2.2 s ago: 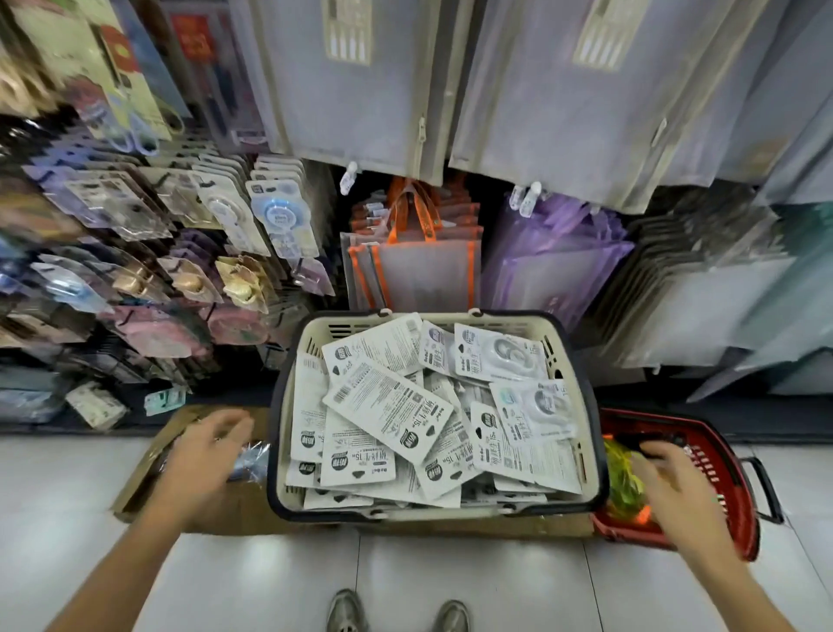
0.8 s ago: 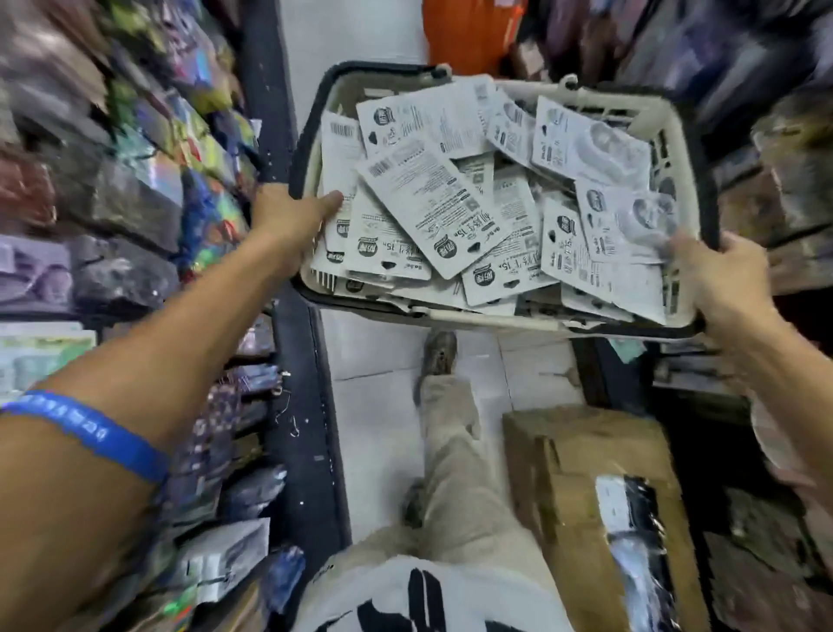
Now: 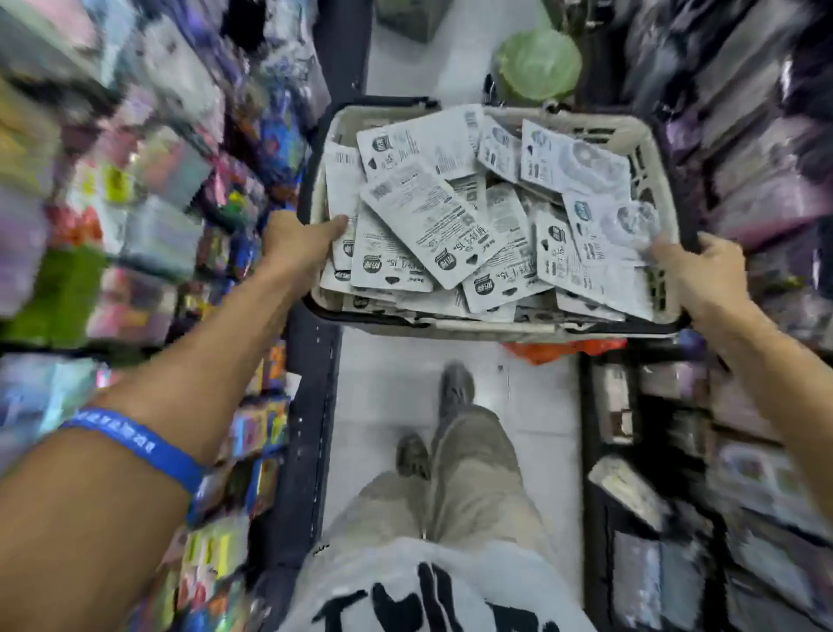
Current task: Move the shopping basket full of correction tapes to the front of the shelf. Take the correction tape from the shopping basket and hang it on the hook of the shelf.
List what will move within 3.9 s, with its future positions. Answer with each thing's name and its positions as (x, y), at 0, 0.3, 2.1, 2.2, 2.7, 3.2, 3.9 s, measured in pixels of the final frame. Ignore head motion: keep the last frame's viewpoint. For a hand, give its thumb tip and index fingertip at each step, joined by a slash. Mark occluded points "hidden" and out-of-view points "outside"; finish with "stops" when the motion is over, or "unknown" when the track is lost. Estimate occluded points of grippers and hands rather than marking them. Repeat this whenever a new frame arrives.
beige shopping basket with black rim: (492, 215) (493, 5) hidden hidden (413, 97) (415, 76) (418, 77)
left hand: (346, 218)/(332, 223) outside unknown
right hand: (648, 233)/(647, 239) outside unknown

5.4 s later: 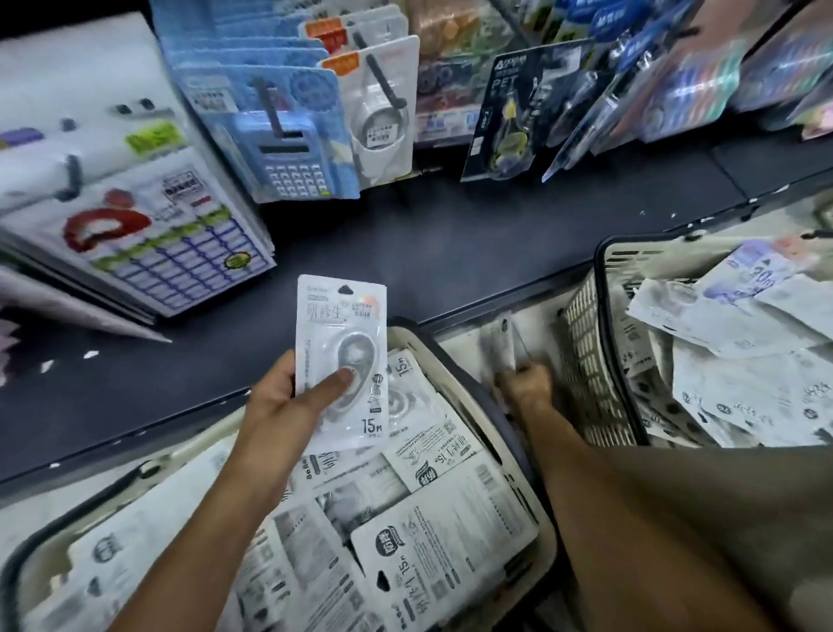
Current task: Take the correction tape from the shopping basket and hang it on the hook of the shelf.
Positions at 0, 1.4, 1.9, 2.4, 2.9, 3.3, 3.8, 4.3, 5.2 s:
white correction tape pack: hidden hidden (78, 614) (57, 611) hidden hidden hidden hidden hidden
white correction tape pack: (508, 349) outside outside outside hidden hidden hidden hidden hidden
white correction tape pack: (341, 362) outside outside outside hidden hidden hidden hidden hidden
left hand: (353, 376)/(343, 345) outside outside outside unknown
right hand: (504, 371)/(505, 374) outside (153, 602)/(145, 546) (136, 556)/(126, 554) unknown

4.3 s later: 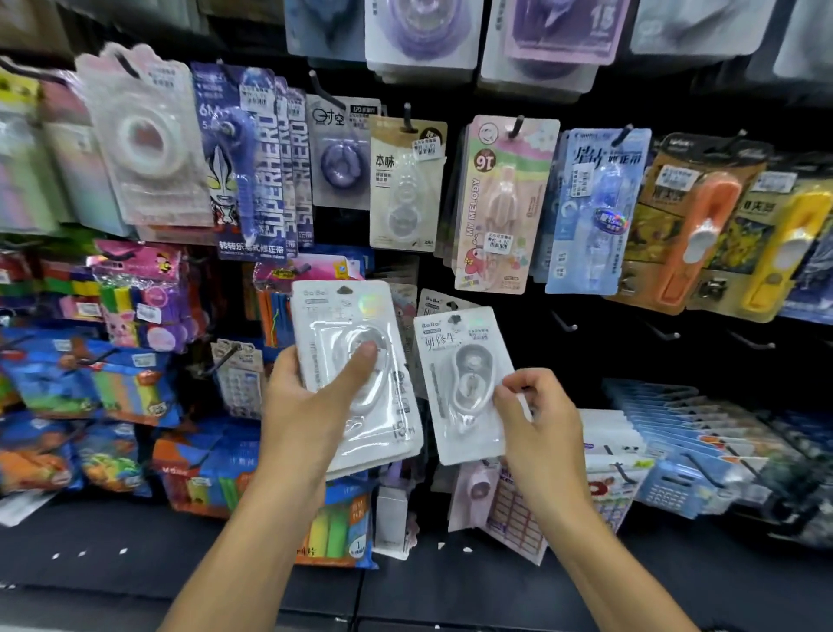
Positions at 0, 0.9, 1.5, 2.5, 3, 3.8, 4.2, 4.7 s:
white correction tape pack: (358, 374) (472, 386) (452, 305) hidden hidden hidden hidden hidden
white correction tape pack: hidden (369, 379) (461, 393) (446, 363) stops
left hand: (376, 346)/(348, 335) (355, 343)/(354, 334) (392, 343)/(389, 333) outside outside outside outside outside
right hand: (502, 382)/(498, 375) (503, 401)/(505, 403) (474, 420)/(464, 408) outside outside outside outside outside

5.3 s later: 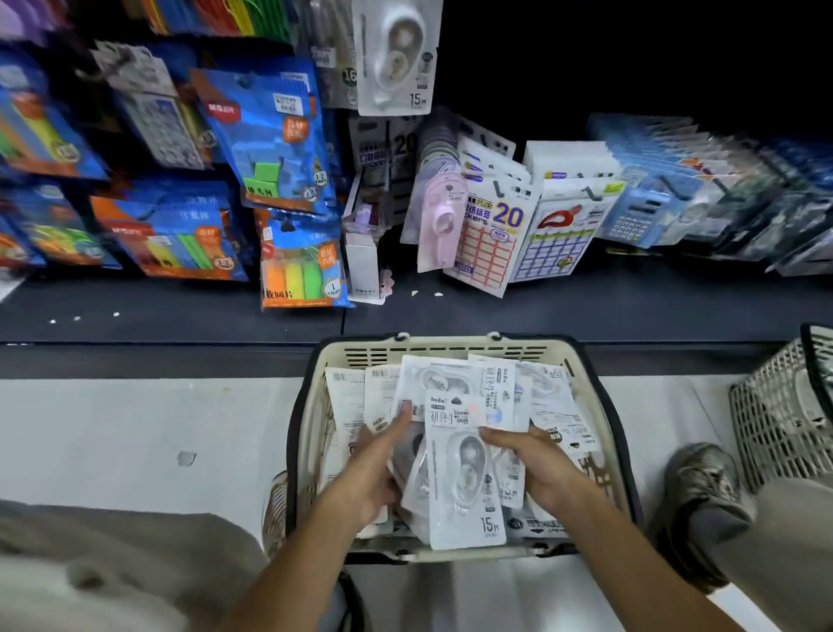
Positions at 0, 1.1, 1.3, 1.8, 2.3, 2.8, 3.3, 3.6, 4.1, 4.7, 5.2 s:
white correction tape pack: hidden (489, 447) (506, 428) (594, 421) (566, 488) (590, 437) (462, 211) (423, 27) outside outside hidden
white correction tape pack: (440, 382) (458, 377) (487, 364) (541, 331) (474, 466) (460, 448) (292, 215) (235, 25) (298, 38) (393, 45) (402, 12)
white correction tape pack: (462, 472) (433, 456) (431, 454) (459, 457) (437, 423) (416, 402) (167, 140) outside outside (171, 24) outside
white correction tape pack: hidden hidden hidden hidden hidden hidden (188, 26) outside outside outside outside
left hand: (418, 409)/(396, 416) (465, 467)/(432, 443) (463, 462)/(429, 448) (474, 463)/(436, 437) (467, 453)/(453, 446) (473, 446)/(443, 416) (295, 178)/(286, 133) outside (299, 9)/outside outside outside
right hand: (475, 437)/(479, 424) (494, 407)/(491, 396) (521, 388)/(531, 380) (596, 363)/(583, 357) (523, 433)/(522, 420) (576, 419)/(567, 412) (466, 198)/(469, 162) (432, 21)/outside (370, 21)/outside (398, 23)/(405, 12) (426, 8)/outside

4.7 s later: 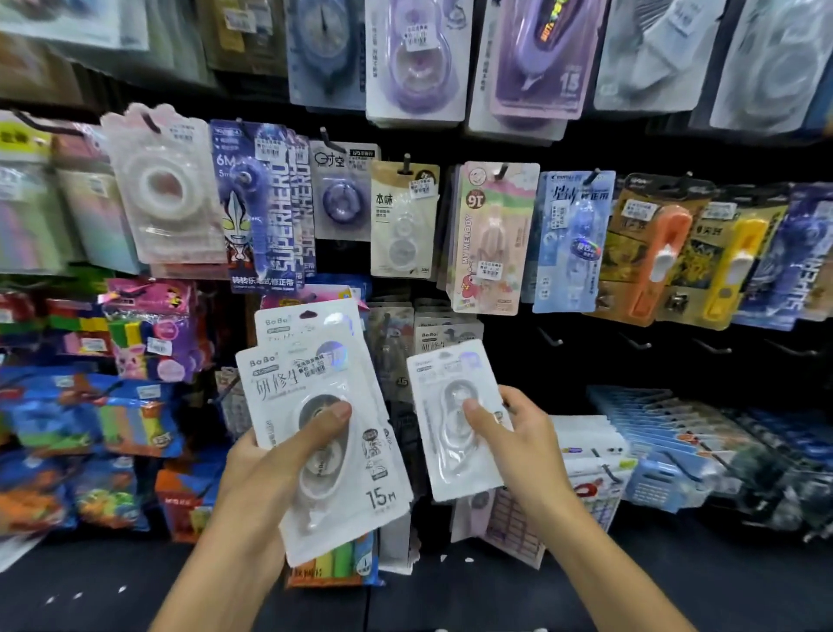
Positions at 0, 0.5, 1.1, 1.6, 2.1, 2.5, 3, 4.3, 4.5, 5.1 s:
white correction tape pack: (458, 420) (456, 381) hidden hidden hidden hidden hidden hidden hidden hidden
white correction tape pack: (325, 443) (357, 416) (434, 394) (475, 410) (466, 384) (466, 384) hidden hidden hidden hidden
white correction tape pack: (310, 323) (337, 304) (381, 338) (362, 367) (409, 394) (450, 410) (455, 397) hidden hidden hidden
white correction tape pack: hidden hidden (405, 502) (368, 470) (372, 462) (389, 444) (359, 411) (455, 426) stops
left hand: (348, 427)/(336, 394) (379, 401)/(373, 375) (399, 370)/(408, 379) (350, 381)/(348, 369) (379, 393)/(370, 381) (379, 411)/(377, 394) (348, 379)/(344, 361) (382, 419)/(380, 381) (401, 586)/(408, 549) outside
right hand: (462, 408)/(465, 398) (477, 389)/(508, 370) (460, 426)/(447, 416) (501, 424)/(491, 417) (463, 430)/(466, 411) (458, 400)/(459, 388) (464, 389)/(475, 372) (450, 403)/(467, 371) (498, 594)/(496, 571) outside

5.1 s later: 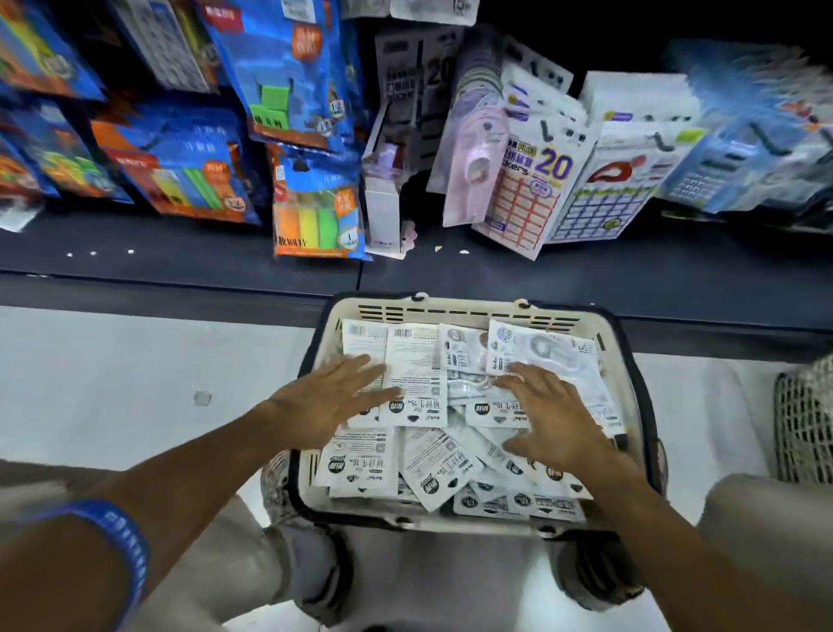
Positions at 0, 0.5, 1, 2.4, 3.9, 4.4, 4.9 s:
stack of white correction tape packs: (397, 371) (411, 334) (373, 416) (391, 421) (390, 431) outside outside
white correction tape pack: hidden hidden (469, 323) (436, 332) (381, 390) outside outside
white correction tape pack: hidden hidden hidden hidden (434, 343) outside outside
left hand: (326, 409)/(398, 382) (412, 385)/(457, 366) (385, 380)/(374, 368) (403, 397)/(389, 392) (393, 379)/(378, 351) outside outside
right hand: (499, 444)/(494, 376) (529, 379)/(528, 331) (514, 345)/(512, 311) (452, 339)/(454, 324) (473, 339)/(476, 340) outside outside

